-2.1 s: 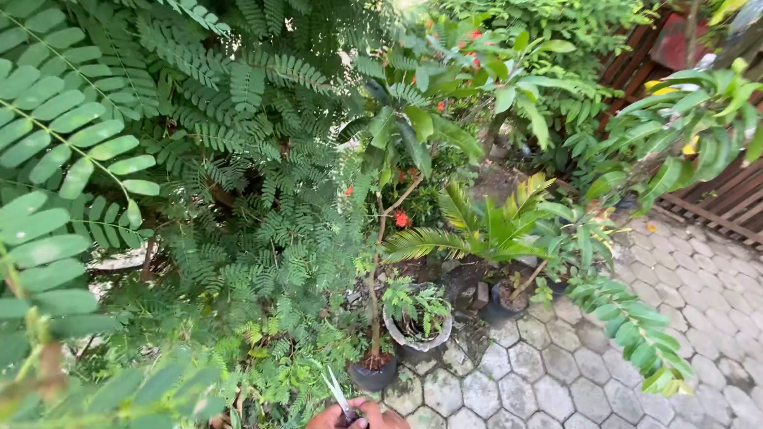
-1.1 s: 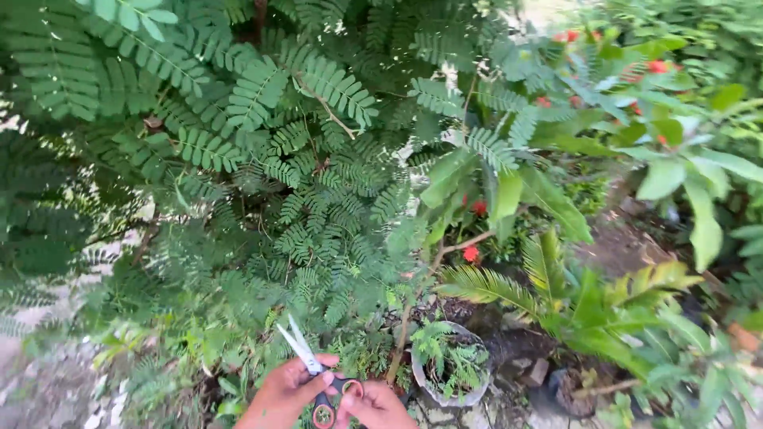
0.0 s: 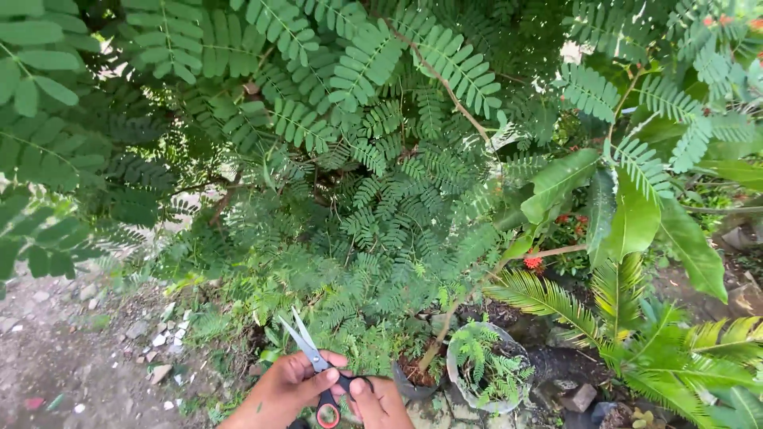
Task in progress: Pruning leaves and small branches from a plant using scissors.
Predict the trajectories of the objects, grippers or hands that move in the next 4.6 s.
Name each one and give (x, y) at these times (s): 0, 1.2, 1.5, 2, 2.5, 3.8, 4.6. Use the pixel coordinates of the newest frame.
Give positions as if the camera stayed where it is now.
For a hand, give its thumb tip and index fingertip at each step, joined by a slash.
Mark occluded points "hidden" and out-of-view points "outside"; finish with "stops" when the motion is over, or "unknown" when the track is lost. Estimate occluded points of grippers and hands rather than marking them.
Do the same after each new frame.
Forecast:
black-handled scissors: (322, 369) (417, 300) (462, 306) (498, 314) (455, 267) (495, 274) (483, 247)
left hand: (332, 380)/(344, 369) (432, 306)/(433, 286) (487, 307)/(487, 291) (486, 231)/(490, 224) (427, 234)/(425, 228) (472, 195)/(470, 203) (457, 201)/(456, 205)
right hand: (355, 385)/(336, 394) (428, 326)/(450, 294) (445, 324)/(454, 306) (477, 342)/(478, 316) (448, 304)/(438, 280) (494, 310)/(478, 296) (469, 274)/(465, 267)

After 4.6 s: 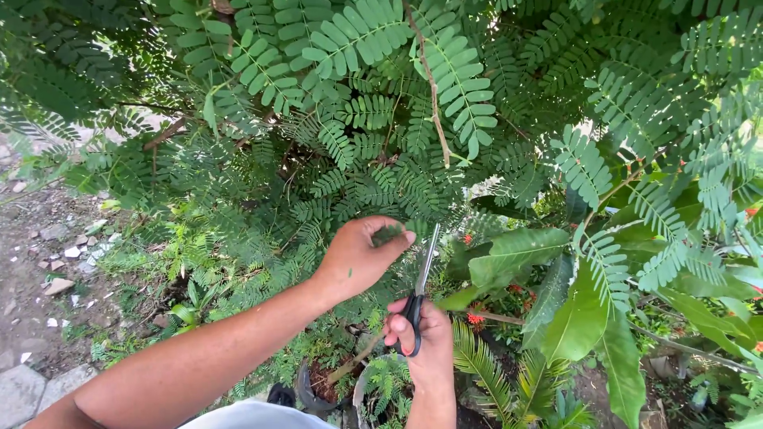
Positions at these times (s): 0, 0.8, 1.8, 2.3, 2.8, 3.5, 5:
black-handled scissors: (418, 296) (425, 298) (415, 268) (427, 264) (426, 257) (429, 317) (349, 300)
left hand: (408, 240)/(407, 242) (414, 240)/(419, 231) (404, 248)/(410, 243) (403, 259)/(412, 243) (396, 258)/(403, 245) (304, 260)/(312, 249) (296, 272)/(302, 269)
right hand: (392, 319)/(393, 309) (396, 322)/(403, 306) (388, 288)/(391, 280) (412, 283)/(408, 279) (411, 273)/(413, 273) (412, 353)/(410, 338) (343, 328)/(346, 326)

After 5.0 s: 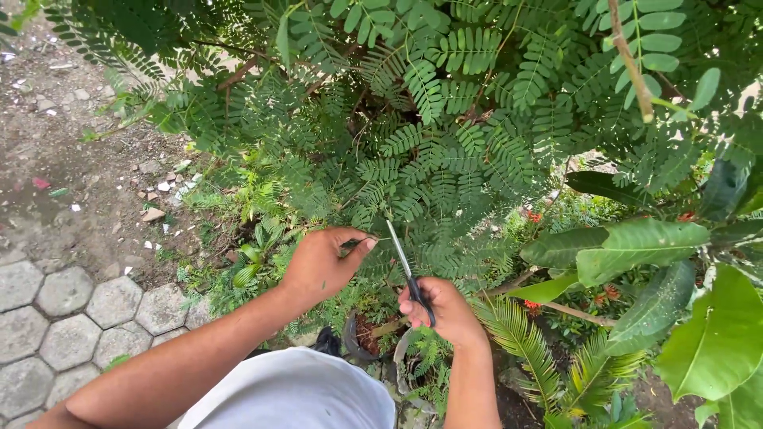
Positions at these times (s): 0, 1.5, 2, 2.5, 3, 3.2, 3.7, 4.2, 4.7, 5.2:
black-handled scissors: (409, 276) (431, 263) (422, 241) (420, 235) (413, 305) (433, 307) (435, 253) (424, 231) (425, 215) (450, 280)
left hand: (361, 242)/(366, 240) (374, 220)/(387, 222) (372, 221)/(378, 225) (374, 220)/(382, 224) (348, 283)/(359, 280) (349, 293)/(354, 297) (396, 189)/(391, 169) (378, 180)/(382, 168) (378, 183)/(380, 172) (376, 199)/(374, 199)
right hand: (401, 305)/(403, 302) (425, 295)/(421, 287) (416, 266)/(415, 267) (416, 261)/(415, 263) (412, 332)/(413, 329) (423, 340)/(425, 328) (419, 279)/(420, 278) (411, 254)/(414, 256) (415, 238)/(419, 243) (419, 277)/(423, 277)

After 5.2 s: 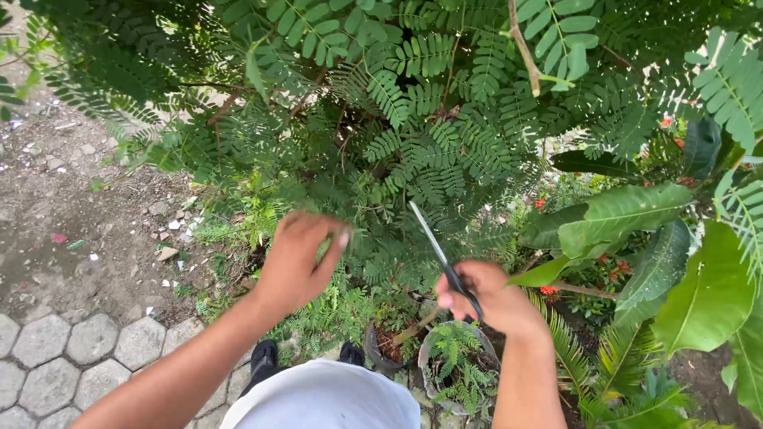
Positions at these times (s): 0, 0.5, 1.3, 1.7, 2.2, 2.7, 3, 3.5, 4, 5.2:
black-handled scissors: (446, 266) (451, 316) (419, 303) (407, 293) (405, 293) (415, 297) (417, 298) (412, 311) (402, 298) (411, 317)
left hand: (364, 200)/(363, 200) (377, 240)/(373, 246) (366, 271)/(367, 275) (363, 271)/(364, 276) (370, 276)/(371, 279) (368, 276)/(369, 280) (364, 275)/(366, 279) (369, 280)/(366, 284) (366, 283)/(362, 290) (365, 275)/(367, 279)
right hand: (416, 267)/(421, 267) (425, 320)/(429, 319) (417, 335)/(420, 333) (402, 319)/(406, 314) (396, 324)/(401, 317) (408, 330)/(410, 323) (410, 330)/(414, 322) (404, 345)/(403, 326) (405, 325)/(401, 321) (401, 346)/(405, 338)

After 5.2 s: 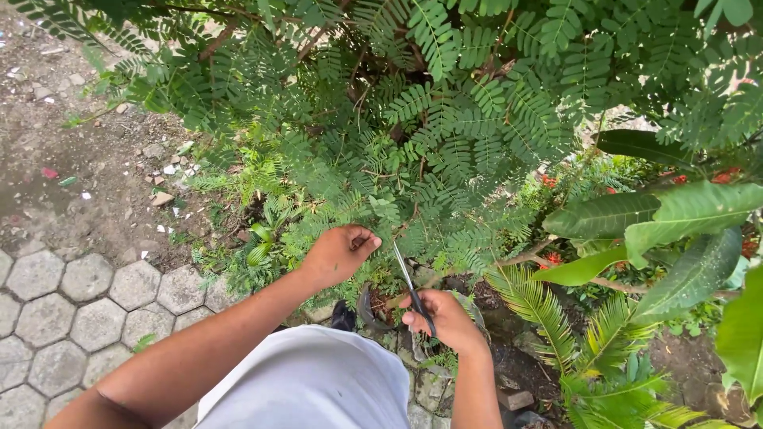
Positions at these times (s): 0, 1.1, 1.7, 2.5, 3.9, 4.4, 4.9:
black-handled scissors: (412, 291) (460, 293) (433, 265) (413, 251) (408, 242) (385, 268) (366, 247)
left hand: (371, 243)/(372, 247) (415, 239)/(421, 244) (399, 245)/(403, 250) (356, 215)/(357, 205) (305, 222)/(304, 219) (346, 236)/(331, 239) (348, 234)/(338, 250)
right hand: (400, 318)/(404, 311) (450, 323)/(453, 311) (425, 293)/(434, 283) (397, 267)/(405, 262) (399, 252)/(407, 259) (377, 285)/(382, 285) (355, 261)/(366, 265)

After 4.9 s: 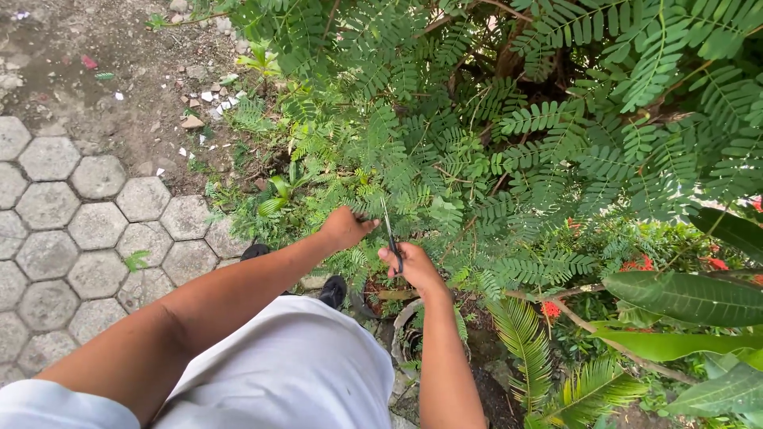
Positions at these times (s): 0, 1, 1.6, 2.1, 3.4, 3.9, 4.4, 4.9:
black-handled scissors: (392, 241) (417, 268) (411, 235) (407, 229) (363, 255) (395, 271) (411, 275) (427, 280)
left hand: (375, 221)/(360, 233) (300, 216)/(295, 202) (226, 262)/(228, 260) (231, 260)/(229, 256) (342, 238)/(342, 240) (310, 224)/(309, 223) (327, 218)/(311, 216) (330, 104)/(319, 91)
right hand: (379, 251)/(386, 257) (403, 282)/(408, 284) (408, 256)/(420, 249) (406, 251)/(419, 247) (350, 268)/(359, 270) (383, 284)/(389, 292) (388, 285)/(395, 282) (399, 306)/(407, 279)

